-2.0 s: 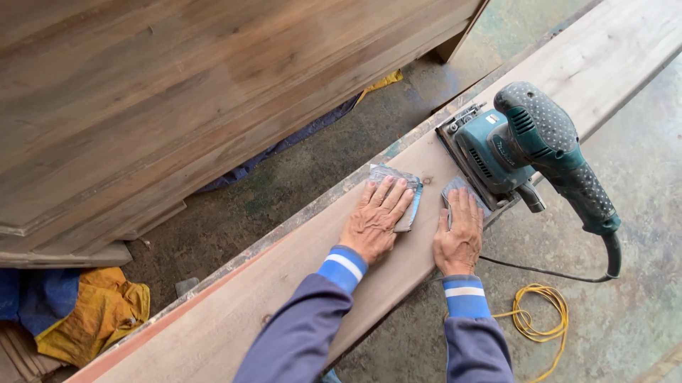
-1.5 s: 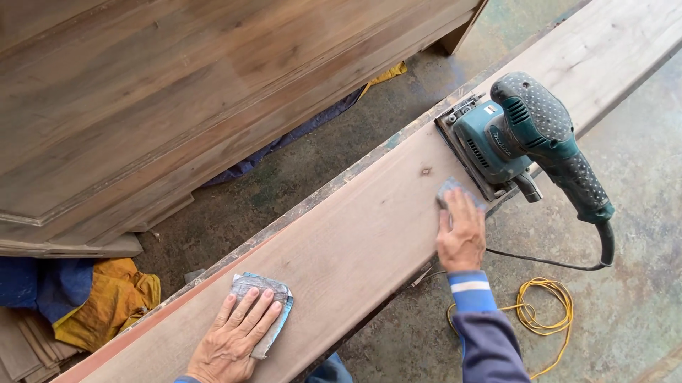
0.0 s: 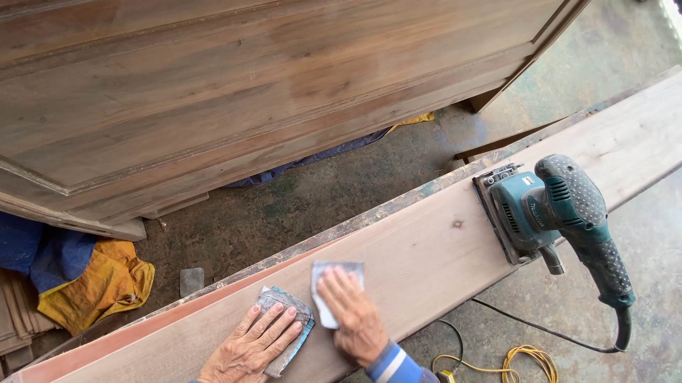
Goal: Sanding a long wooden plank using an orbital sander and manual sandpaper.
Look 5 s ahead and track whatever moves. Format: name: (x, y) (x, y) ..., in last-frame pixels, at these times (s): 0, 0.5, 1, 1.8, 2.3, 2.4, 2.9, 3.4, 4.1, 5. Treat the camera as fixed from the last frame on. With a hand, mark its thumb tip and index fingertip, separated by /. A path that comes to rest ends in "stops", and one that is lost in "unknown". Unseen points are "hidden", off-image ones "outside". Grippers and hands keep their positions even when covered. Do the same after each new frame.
worn blue-gray sandpaper: (283, 326) (285, 324) (283, 326) (283, 323) (280, 328) (277, 322) (282, 320) (407, 255) outside outside
folded light gray sandpaper: (336, 289) (325, 290) (366, 274) (343, 312) (354, 331) (435, 260) (479, 271) (506, 257) (359, 272) (390, 244)
left hand: (272, 360)/(299, 322) (276, 360)/(301, 322) (274, 356)/(299, 321) (283, 364)/(298, 320) (275, 353)/(296, 320) (273, 355)/(295, 322) (278, 342)/(307, 312) (394, 287)/(418, 254) outside outside
right hand: (366, 282)/(350, 254) (349, 297)/(323, 270) (382, 276)/(364, 253) (353, 310)/(339, 291) (365, 321)/(361, 300) (424, 270)/(419, 263) (457, 283)/(462, 264) (485, 267)/(495, 249) (329, 284)/(330, 271) (363, 261)/(366, 241)

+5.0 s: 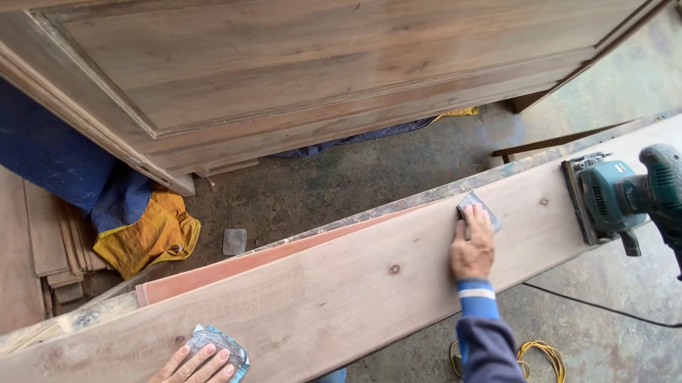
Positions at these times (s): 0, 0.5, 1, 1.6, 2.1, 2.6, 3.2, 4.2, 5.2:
worn blue-gray sandpaper: (217, 359) (221, 367) (224, 361) (217, 357) (214, 355) (219, 351) (354, 288) (287, 322) (270, 325)
folded light gray sandpaper: (478, 215) (464, 215) (455, 216) (413, 280) (389, 284) (485, 266) (480, 240) (493, 198) (503, 235)
left hand: (215, 382)/(230, 363) outside/(233, 366) outside/(240, 363) outside/(234, 356) outside/(231, 352) (213, 381)/(240, 347) (348, 312)/(368, 279) (289, 355)/(304, 313) (263, 358)/(286, 320)
right hand: (449, 228)/(453, 211) (435, 229)/(438, 207) (419, 230)/(418, 213) (386, 292)/(393, 273) (365, 293)/(375, 274) (452, 263)/(460, 249) (469, 260)/(464, 234) (468, 221)/(468, 194) (487, 252)/(481, 235)

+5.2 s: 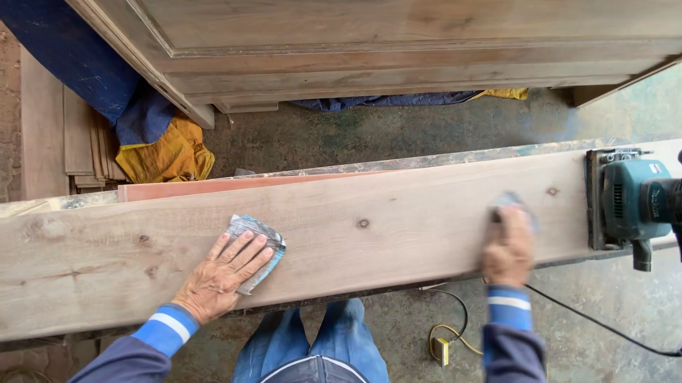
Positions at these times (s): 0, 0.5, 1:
worn blue-gray sandpaper: (255, 250) (245, 244) (239, 242)
folded light gray sandpaper: (513, 215) (362, 274) (353, 276)
left hand: (243, 279)/(271, 248) (239, 272)/(261, 244) (235, 268)/(259, 240)
right hand: (490, 229)/(489, 210) (359, 280)/(358, 260) (348, 281)/(355, 265)

